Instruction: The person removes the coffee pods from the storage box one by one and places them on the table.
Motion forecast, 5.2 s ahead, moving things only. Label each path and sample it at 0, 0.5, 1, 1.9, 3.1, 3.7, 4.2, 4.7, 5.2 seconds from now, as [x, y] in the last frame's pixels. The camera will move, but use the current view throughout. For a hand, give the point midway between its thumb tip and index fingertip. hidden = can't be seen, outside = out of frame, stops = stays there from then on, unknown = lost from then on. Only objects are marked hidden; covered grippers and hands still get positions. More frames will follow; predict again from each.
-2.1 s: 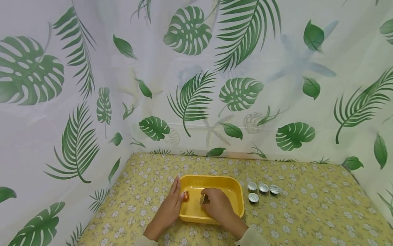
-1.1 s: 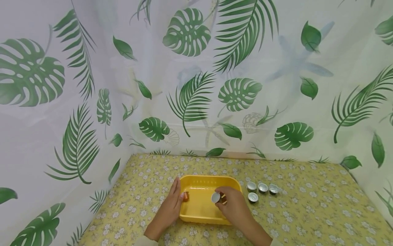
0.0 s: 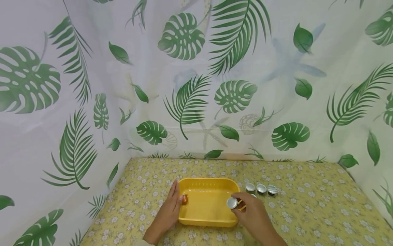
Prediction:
dark brown coffee pod with foil lid: [233, 203] [240, 202] [246, 202] [257, 200] [264, 203] stops
right hand: [234, 197] [241, 195] [246, 195] [256, 193] [263, 197] stops

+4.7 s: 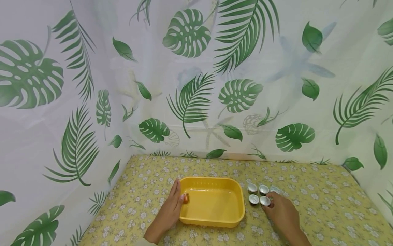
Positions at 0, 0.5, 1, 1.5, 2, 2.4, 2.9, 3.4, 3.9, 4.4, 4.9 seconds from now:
right hand: [265, 196] [268, 196] [266, 195] [255, 194] [243, 193] [230, 195] [218, 195] [209, 196] [202, 195] [196, 194] [193, 193]

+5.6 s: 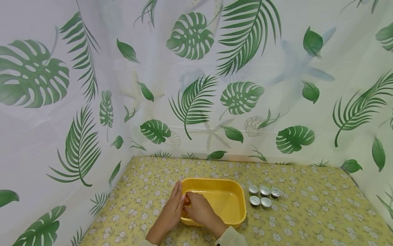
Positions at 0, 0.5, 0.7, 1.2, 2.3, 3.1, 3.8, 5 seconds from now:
orange coffee pod with foil lid: [187, 200] [186, 201] [186, 202] [186, 202] [186, 202] [194, 201] [207, 201] [234, 203]
right hand: [191, 198] [190, 197] [190, 198] [190, 199] [192, 200] [198, 194] [209, 195] [235, 196]

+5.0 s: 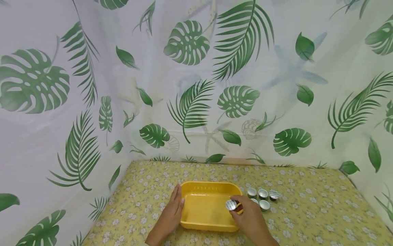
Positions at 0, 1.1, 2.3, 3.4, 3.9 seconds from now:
orange coffee pod with foil lid: [233, 205] [252, 205] [276, 208] [277, 208] hidden
right hand: [233, 199] [250, 197] [272, 202] [274, 202] unknown

